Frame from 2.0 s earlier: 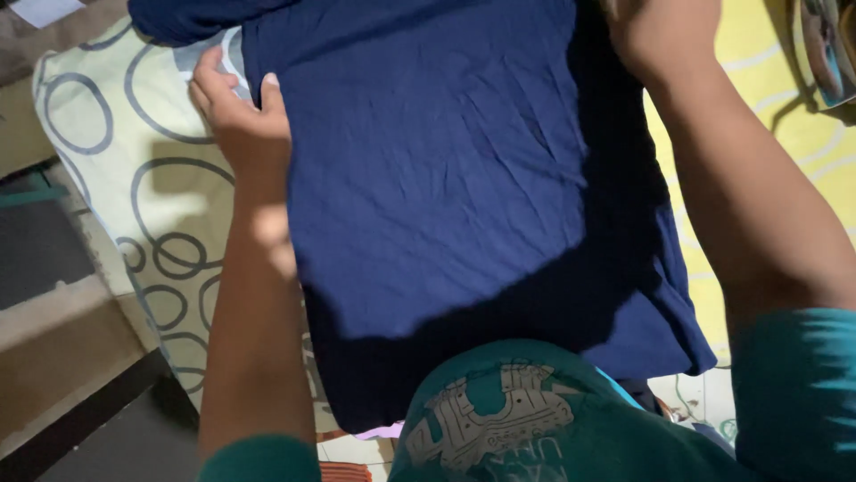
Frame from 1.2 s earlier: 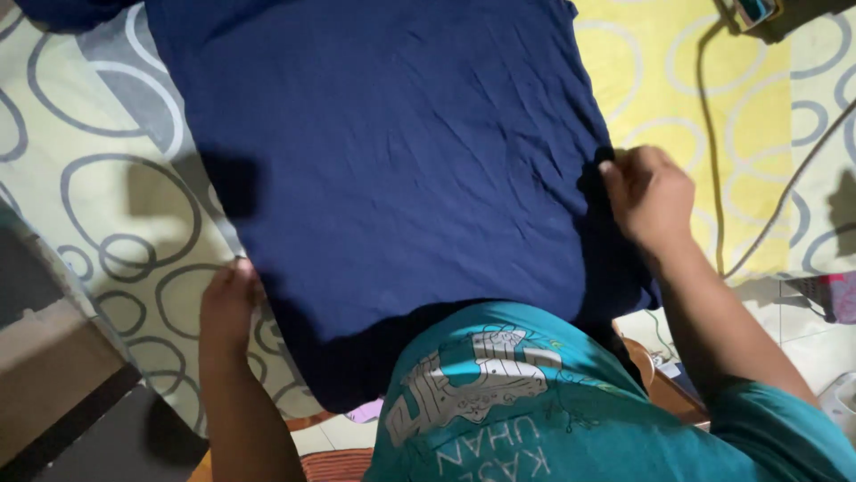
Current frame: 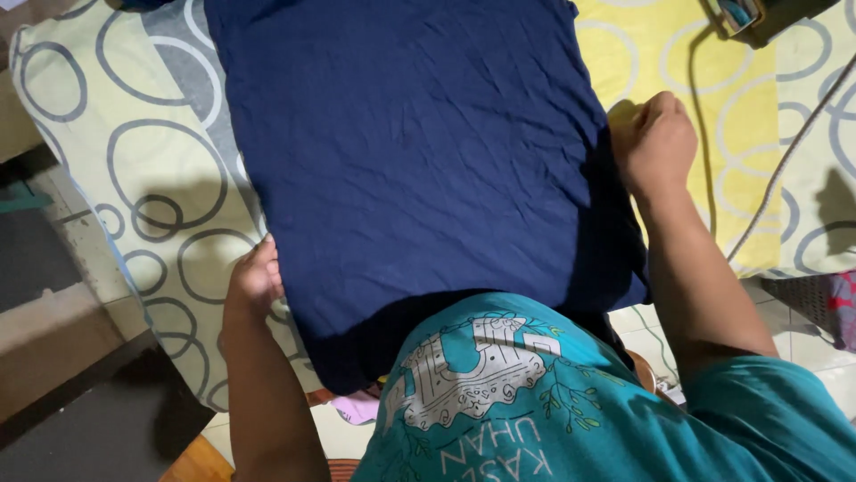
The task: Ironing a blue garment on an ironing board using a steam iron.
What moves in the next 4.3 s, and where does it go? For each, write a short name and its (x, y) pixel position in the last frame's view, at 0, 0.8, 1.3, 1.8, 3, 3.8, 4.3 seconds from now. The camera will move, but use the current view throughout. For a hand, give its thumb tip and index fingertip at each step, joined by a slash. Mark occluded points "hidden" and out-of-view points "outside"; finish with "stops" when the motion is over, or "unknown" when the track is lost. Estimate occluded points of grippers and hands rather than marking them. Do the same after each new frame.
navy blue shirt: (408, 120) (403, 117) (414, 106) (414, 106) (414, 106) (414, 106) (443, 59)
silver and teal steam iron: (738, 15) (738, 15) (727, 19) (716, 23) (583, 224) (604, 212) (590, 215)
left hand: (273, 232)/(266, 259) (263, 236)/(264, 258) (270, 249)/(282, 258) (303, 296)/(309, 303) (270, 240)/(282, 262) outside outside
right hand: (634, 117)/(648, 122) (608, 140)/(630, 145) unknown

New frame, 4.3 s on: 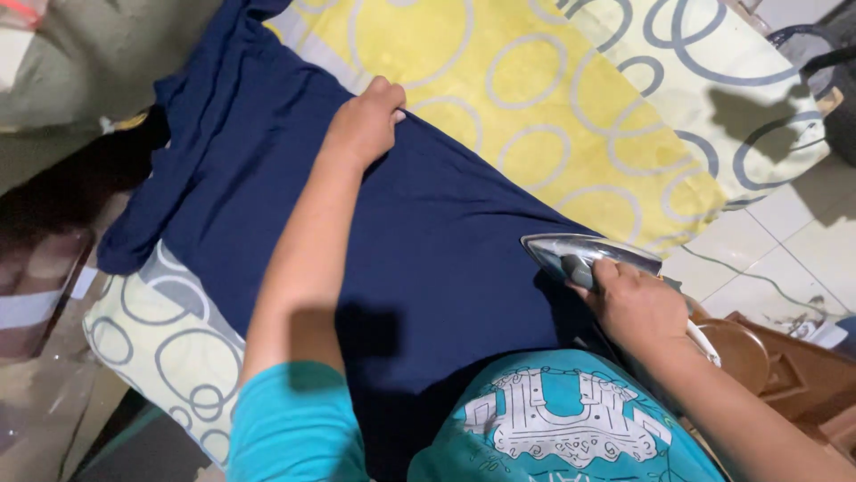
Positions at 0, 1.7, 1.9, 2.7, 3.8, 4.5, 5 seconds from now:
navy blue shirt: (354, 228) hidden hidden (335, 289) stops
silver and teal steam iron: (588, 264) (444, 134) (415, 115) (352, 67) (455, 136) (577, 277) (379, 149)
right hand: (573, 287)/(611, 280) (398, 160)/(437, 139) (379, 142)/(402, 117) (302, 86)/(335, 70) (424, 135)/(450, 112) (558, 301)/(595, 285) (347, 185)/(366, 159)

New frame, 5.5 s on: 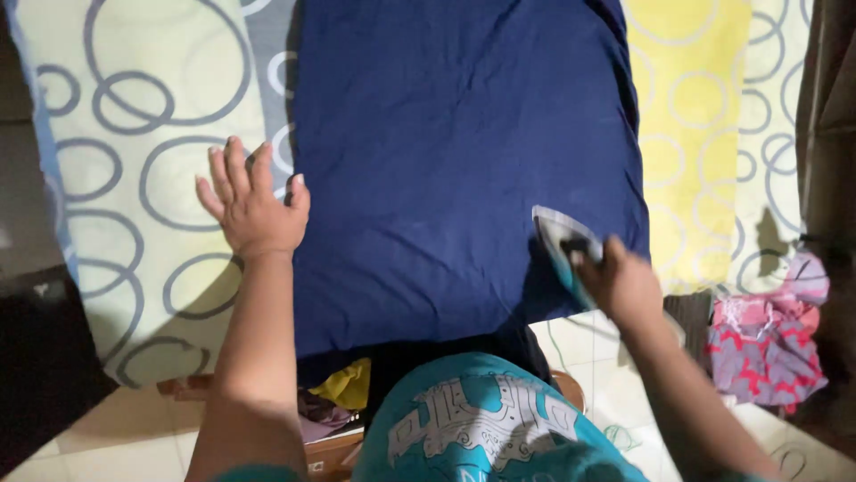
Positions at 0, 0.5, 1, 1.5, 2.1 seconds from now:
silver and teal steam iron: (575, 257) (550, 82) (564, 45) (536, 294) hidden
left hand: (298, 182)/(266, 147) (303, 178)/(274, 147) (307, 186)/(275, 152) (308, 190)/(277, 157) (293, 202)/(260, 169)
right hand: (574, 266)/(605, 268) (545, 64)/(586, 69) (552, 19)/(592, 37) (546, 309)/(558, 295) unknown

